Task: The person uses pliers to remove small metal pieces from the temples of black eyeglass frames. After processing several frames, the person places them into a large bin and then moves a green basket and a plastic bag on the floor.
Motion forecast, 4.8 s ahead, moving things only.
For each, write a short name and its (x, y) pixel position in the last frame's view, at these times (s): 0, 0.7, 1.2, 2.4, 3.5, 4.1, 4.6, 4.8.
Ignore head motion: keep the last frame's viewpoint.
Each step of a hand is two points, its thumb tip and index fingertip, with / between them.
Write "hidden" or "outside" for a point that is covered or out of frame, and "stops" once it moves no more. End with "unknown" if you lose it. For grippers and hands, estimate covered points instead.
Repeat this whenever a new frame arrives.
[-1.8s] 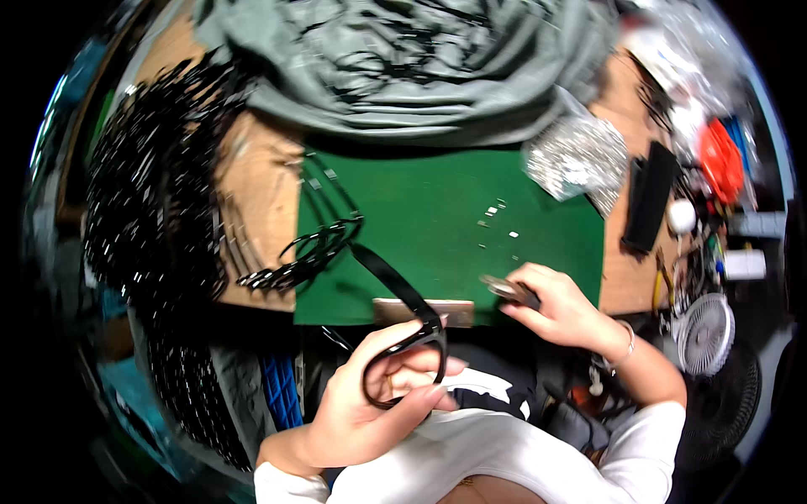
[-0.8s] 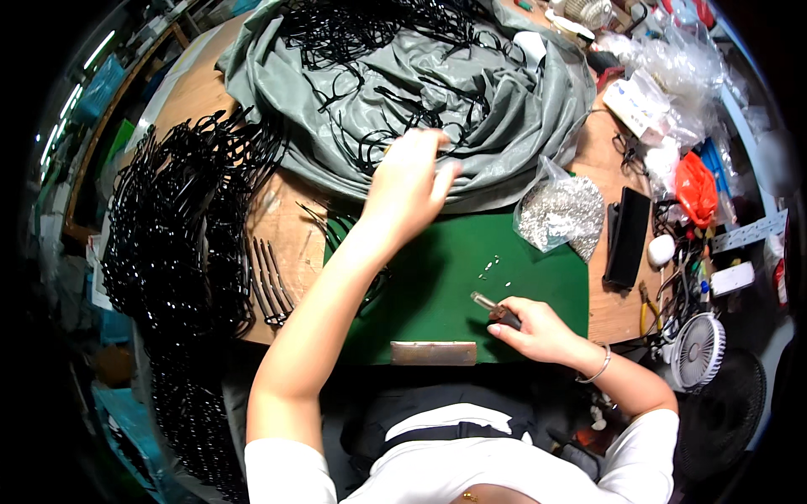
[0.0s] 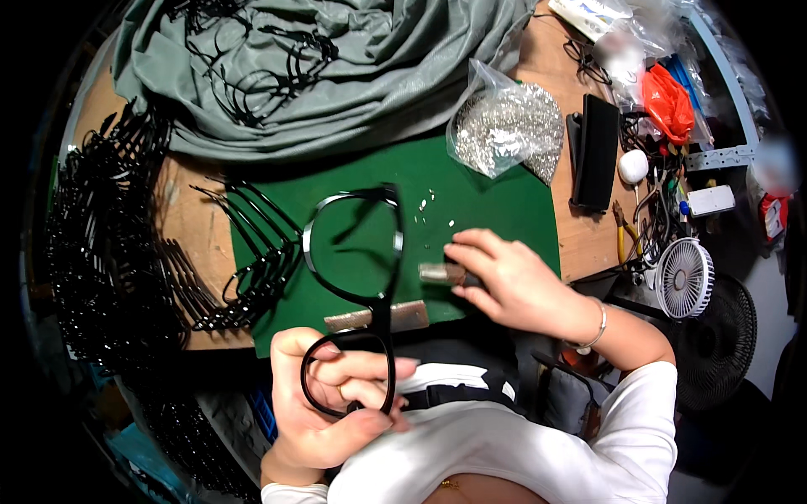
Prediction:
black-handled pliers: (451, 273) (427, 225) (504, 247) (496, 337) (462, 281) (445, 258) (471, 265) (463, 263)
black eyeglass frame: (366, 306) (320, 262) (387, 219) (395, 248) (387, 294) (391, 364) (421, 343) (423, 347)
left hand: (382, 405)/(316, 346) (396, 378)/(278, 260) (465, 311)/(372, 220) (452, 366)/(366, 247) (433, 377)/(384, 301) (399, 383)/(414, 400) (441, 358)/(419, 306) (444, 369)/(426, 308)
right hand: (466, 284)/(461, 247) (443, 247)/(448, 232) (469, 276)/(477, 265) (489, 371)/(483, 354) (473, 293)/(477, 256) (466, 270)/(467, 257) (433, 295)/(438, 298) (432, 297)/(438, 311)

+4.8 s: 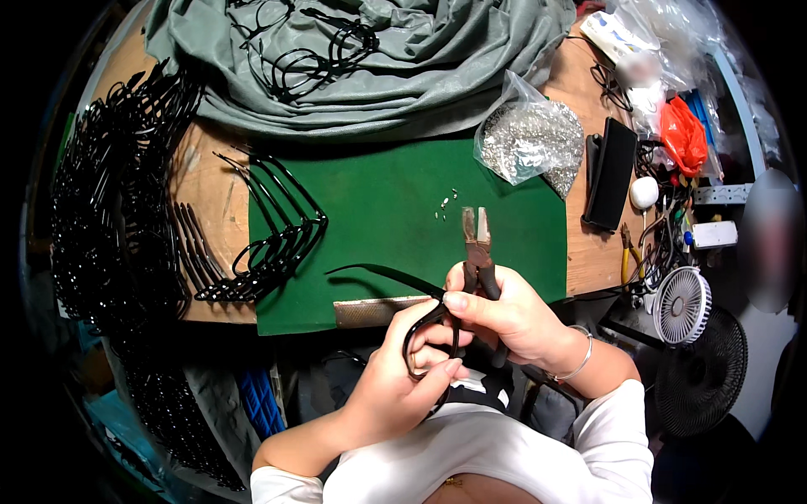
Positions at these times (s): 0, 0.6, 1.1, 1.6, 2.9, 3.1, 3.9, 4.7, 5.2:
black-handled pliers: (479, 261) (492, 269) (483, 338) (487, 325) (536, 220) (542, 234) stops
black eyeglass frame: (432, 340) (422, 360) (410, 372) (418, 369) hidden hidden hidden hidden hidden
nested stack of black eyeglass frames: (261, 246) (261, 246) (261, 246) (261, 246) (281, 277) (224, 233) (228, 246) (222, 243) (222, 243)
left hand: (449, 364)/(438, 302) (439, 383)/(437, 314) (430, 394)/(443, 341) (435, 391)/(450, 335) (331, 295)/(309, 288) (274, 250)/(249, 235) (282, 272)/(235, 258) (263, 274)/(239, 263) (263, 278)/(240, 265)
right hand: (449, 290)/(451, 305) (468, 313)/(468, 320) (477, 368)/(487, 355) (492, 359)/(513, 350) (537, 232)/(552, 206) (498, 191)/(501, 160) (510, 141)/(498, 122) (471, 152)/(465, 148) (499, 224)/(503, 201)

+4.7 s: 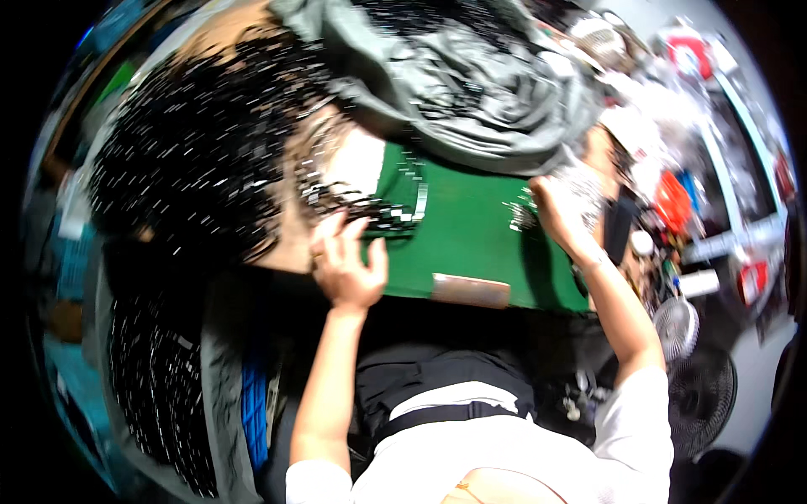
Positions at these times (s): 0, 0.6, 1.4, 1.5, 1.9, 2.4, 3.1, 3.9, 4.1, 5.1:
cloth-lined blue bin of black frames: (170, 378) (170, 378) (170, 378) (170, 378) (170, 378) (170, 378) (153, 409) (185, 370) (192, 365) (212, 438)
left hand: (375, 241)/(361, 222) (376, 244)/(365, 223) (381, 268)/(360, 235) (386, 271)/(367, 239) (401, 253)/(376, 220) (402, 240)/(363, 213) (251, 483)/(236, 481) (196, 485)/(195, 492) (186, 468)/(191, 480) outside
right hand: (539, 197)/(536, 193) (558, 243)/(562, 228) (521, 296)/(527, 290) (522, 296)/(528, 290) (524, 285)/(530, 283) (473, 256)/(480, 253) (289, 370)/(290, 368) (201, 231)/(210, 210) (200, 228)/(209, 209) (128, 333)/(131, 317)

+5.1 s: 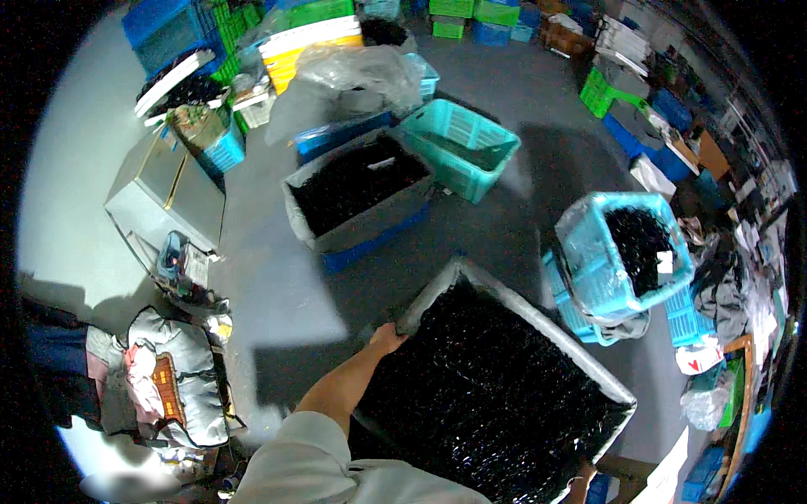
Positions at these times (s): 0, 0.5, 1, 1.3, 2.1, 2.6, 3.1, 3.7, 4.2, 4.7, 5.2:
cloth-lined blue bin of black frames: (492, 393) (410, 278) (352, 189) (347, 176) (348, 189) (330, 151) (347, 147) stops
green plastic basket: (459, 149) (459, 149) (459, 149) (459, 149) (459, 149) (459, 149) (459, 149) (459, 149) (475, 146) (494, 146) (530, 149)
left hand: (406, 338)/(394, 332) (306, 235)/(294, 231) (265, 150)/(257, 149) (289, 120)/(281, 123) (316, 109)/(311, 103) (395, 126)/(394, 112) (424, 147)/(417, 128) (424, 148)/(423, 142) (432, 137)/(431, 134) (422, 146)/(421, 144) (441, 142)/(441, 144)
right hand: (590, 435)/(592, 441) (545, 335)/(547, 341) (455, 225)/(456, 231) (444, 216)/(448, 221) (401, 233)/(398, 238) (373, 200)/(370, 209) (441, 238)/(440, 243) (505, 220)/(508, 226) (520, 171)/(516, 171) (498, 135)/(496, 140) (510, 129)/(510, 144)

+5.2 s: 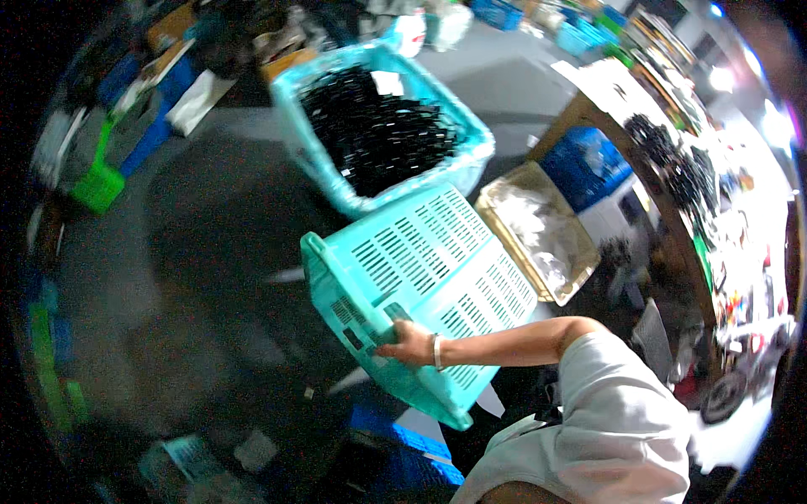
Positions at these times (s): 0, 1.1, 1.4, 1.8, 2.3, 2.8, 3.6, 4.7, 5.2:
green plastic basket: (422, 300) (510, 260) (514, 249) (521, 242) (519, 256) stops
large clear plastic bag: outside outside outside outside outside outside outside hidden (617, 168)
left hand: (362, 438)/(359, 435) (441, 351)/(415, 342) (489, 325)/(466, 326) (511, 326)/(483, 325) (402, 446)/(389, 453) outside outside outside/(177, 498) unknown
right hand: (374, 352)/(392, 340) (580, 202)/(580, 202) (593, 195)/(593, 196) (538, 338)/(540, 328) (446, 318)/(441, 310) (277, 490)/(277, 483) outside unknown

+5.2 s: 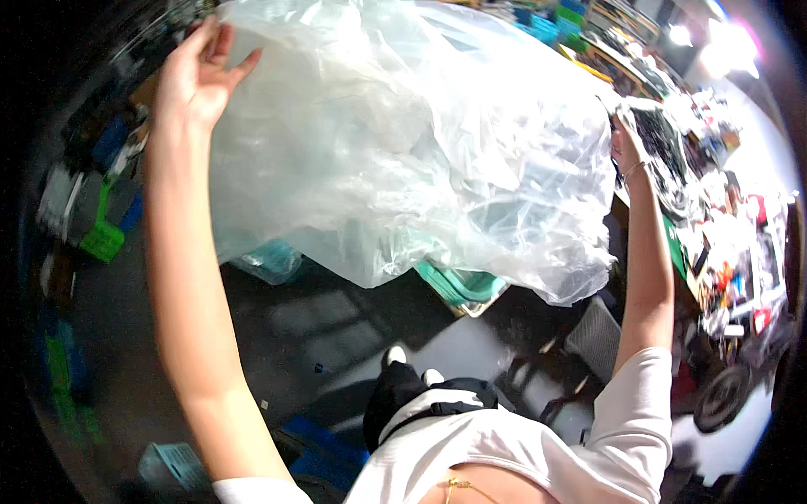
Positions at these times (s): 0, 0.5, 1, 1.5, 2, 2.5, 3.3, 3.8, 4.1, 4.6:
large clear plastic bag: (416, 145) (484, 192) (473, 211) (528, 165) (512, 163) (497, 148) (436, 215) (439, 212) (447, 241) (456, 196)
left hand: (205, 27)/(206, 24) (423, 146)/(408, 125) (422, 248)/(390, 239) (401, 199)/(368, 189) (379, 205)/(370, 193) (375, 80)/(361, 69) (413, 283)/(385, 300) (402, 323)/(386, 328) (390, 309)/(368, 301) (318, 283)/(303, 283)
right hand: (611, 115)/(606, 119) (527, 350)/(545, 340) (501, 292)/(514, 272) (678, 147)/(671, 144) (639, 145)/(639, 132) (593, 142)/(588, 147) (477, 224)/(458, 212) (481, 139)/(480, 137) (526, 206)/(518, 204) (529, 109)/(531, 111)

